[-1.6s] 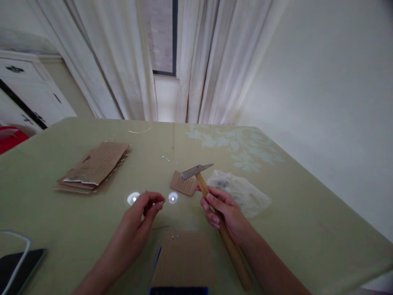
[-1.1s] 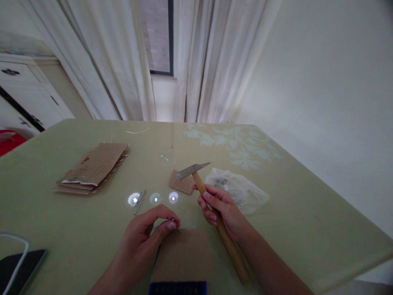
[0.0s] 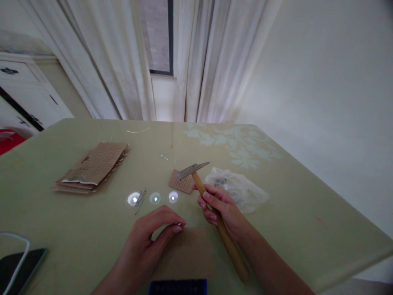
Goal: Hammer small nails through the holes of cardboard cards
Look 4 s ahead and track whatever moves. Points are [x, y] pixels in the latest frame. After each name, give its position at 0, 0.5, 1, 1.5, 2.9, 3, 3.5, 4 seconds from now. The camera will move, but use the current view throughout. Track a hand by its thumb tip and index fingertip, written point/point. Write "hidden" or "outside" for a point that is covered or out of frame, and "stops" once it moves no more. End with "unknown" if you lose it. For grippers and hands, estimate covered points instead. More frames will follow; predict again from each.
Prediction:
wooden-handled hammer: [212, 208] [233, 220] [237, 227] [229, 242] [238, 234] [238, 234] [234, 231] [226, 234]
brown cardboard card: [183, 253] [183, 253] [183, 253] [183, 253] [185, 248] stops
blue plastic basket: [179, 286] [179, 286] [179, 286] [179, 286] [174, 294] [174, 294] [175, 293] [175, 291]
small steel nail: [182, 226] [176, 231] [173, 240] [168, 242] [173, 241] stops
left hand: [178, 222]/[183, 228] [181, 224]/[186, 233] [182, 224]/[188, 236] [181, 226]/[190, 236] [174, 272]/[187, 215] [175, 272]/[187, 213] [175, 269]/[186, 211] [175, 265]/[185, 208]
right hand: [201, 192]/[196, 193] [221, 223]/[213, 219] [233, 241]/[213, 216] [224, 249]/[205, 228] [234, 241]/[220, 221] [235, 240]/[221, 221] [224, 239]/[212, 224] [219, 243]/[205, 226]

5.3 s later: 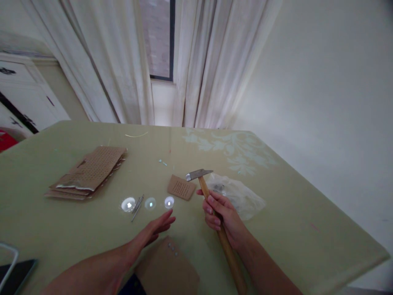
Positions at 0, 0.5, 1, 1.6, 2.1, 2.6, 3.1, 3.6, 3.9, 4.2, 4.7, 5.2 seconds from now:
wooden-handled hammer: [216, 217] [216, 217] [214, 217] [215, 219] [214, 217] [214, 216] [217, 214] [265, 253] [259, 255] [263, 255] [256, 263] [258, 265]
brown cardboard card: [167, 269] [179, 274] [196, 280] [196, 280] [196, 280] [196, 280] [196, 280] [196, 280] [196, 280] [196, 280] [196, 280] [199, 277]
blue plastic basket: [133, 287] outside outside outside outside outside outside outside outside outside outside outside
small steel nail: hidden [158, 234] [158, 234] [170, 214] [191, 240] [194, 242] [195, 243] [198, 247] [198, 247] [200, 248] [197, 251] [167, 234]
right hand: [208, 196]/[201, 194] [207, 197]/[200, 194] [205, 199]/[198, 195] [206, 199]/[198, 195] [206, 198]/[198, 194] [205, 198]/[200, 196] [207, 199]/[200, 197] [255, 262]/[231, 234] [251, 265]/[227, 238] [253, 266]/[230, 239] [246, 272]/[227, 244] [250, 275]/[230, 244]

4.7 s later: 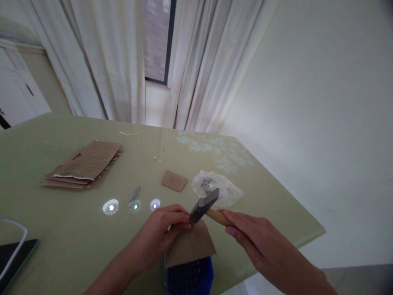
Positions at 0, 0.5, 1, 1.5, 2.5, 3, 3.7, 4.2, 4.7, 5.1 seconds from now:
wooden-handled hammer: [233, 223] [234, 225] [230, 236] [234, 210] [197, 194] [193, 197] stops
brown cardboard card: [191, 243] [192, 242] [192, 243] [196, 243] [167, 226] stops
blue plastic basket: [190, 275] [191, 275] [191, 275] [198, 274] [166, 255] stops
small steel nail: [190, 225] [166, 213] [166, 213] [166, 213] [166, 213] [166, 213] [166, 213] hidden hidden hidden
small steel nail: hidden hidden hidden hidden hidden [138, 191] [160, 191] [168, 205] [169, 207] [170, 207]
left hand: [187, 221]/[195, 231] [189, 255]/[193, 223] [191, 251]/[195, 225] [191, 290]/[206, 226] [151, 249]/[164, 201] [135, 194]/[134, 200] [157, 189]/[156, 189] [167, 205]/[166, 209] stops
right hand: [227, 229]/[214, 215] [229, 230]/[216, 216] [226, 239]/[212, 224] [226, 208]/[221, 210] [188, 179]/[184, 184] [186, 180]/[179, 183] [185, 181]/[180, 186] stops

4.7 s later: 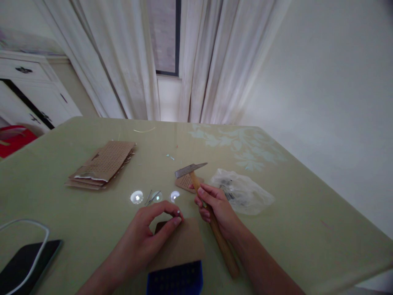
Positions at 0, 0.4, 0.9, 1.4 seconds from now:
wooden-handled hammer: [207, 206] [207, 207] [242, 218] [231, 229]
left hand: [178, 216]/[180, 218] [178, 217]/[180, 218] [178, 218]/[184, 218] [180, 220]/[186, 225]
right hand: [196, 188]/[193, 191] [195, 188]/[192, 191] [232, 221]/[218, 209] [225, 235]/[207, 215]

